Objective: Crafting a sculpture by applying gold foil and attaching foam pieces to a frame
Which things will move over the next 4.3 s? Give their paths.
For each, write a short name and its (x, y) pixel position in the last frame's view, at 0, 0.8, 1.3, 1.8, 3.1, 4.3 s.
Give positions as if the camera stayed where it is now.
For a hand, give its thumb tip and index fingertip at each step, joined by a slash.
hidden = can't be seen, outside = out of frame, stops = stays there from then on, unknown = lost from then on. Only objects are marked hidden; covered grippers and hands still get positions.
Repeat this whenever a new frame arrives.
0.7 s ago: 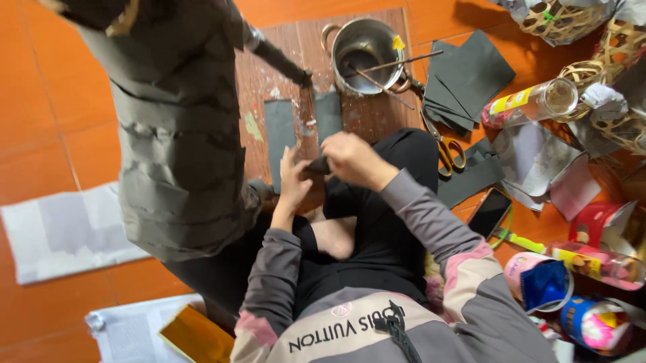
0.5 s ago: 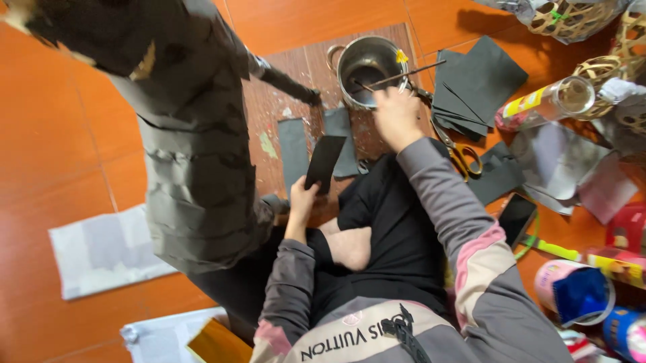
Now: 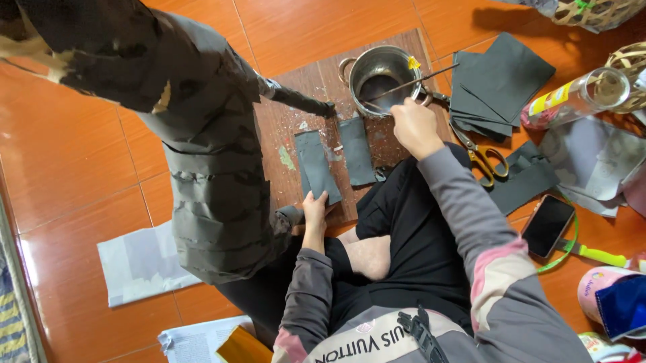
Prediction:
dark gray sheet strip: (319, 169) (316, 174) (318, 172) (318, 174) (322, 179) (333, 203)
wooden glue applicator stick: (347, 134) (301, 183) (320, 231) (344, 217) (307, 184) (345, 183)
left hand: (323, 191)/(320, 188) (321, 189)/(322, 194) (325, 199)/(325, 199) (324, 199)/(325, 199) (326, 201)/(325, 202) (324, 211)/(334, 207)
right hand: (397, 116)/(393, 117) (340, 190)/(330, 185) (363, 246)/(355, 236) (382, 236)/(373, 221) (347, 198)/(331, 185) (337, 221)/(327, 214)

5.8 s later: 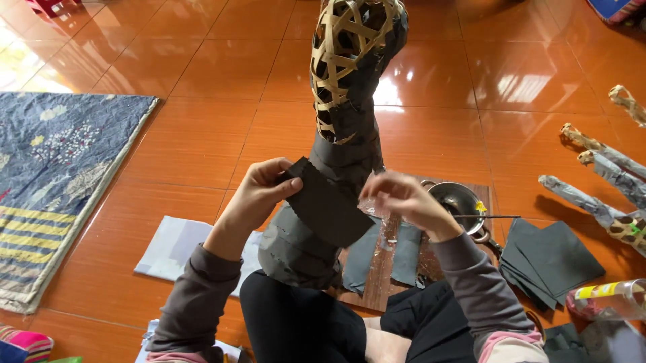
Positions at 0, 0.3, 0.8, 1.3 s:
dark gray sheet strip: (328, 205) (337, 192) (335, 151) (347, 134)
left hand: (309, 182)/(306, 181) (334, 186)/(331, 180) (298, 130)/(302, 130) (319, 107)/(324, 109)
right hand: (372, 203)/(366, 195) (345, 223)/(337, 200) (377, 146)/(375, 140) (375, 129)/(382, 103)

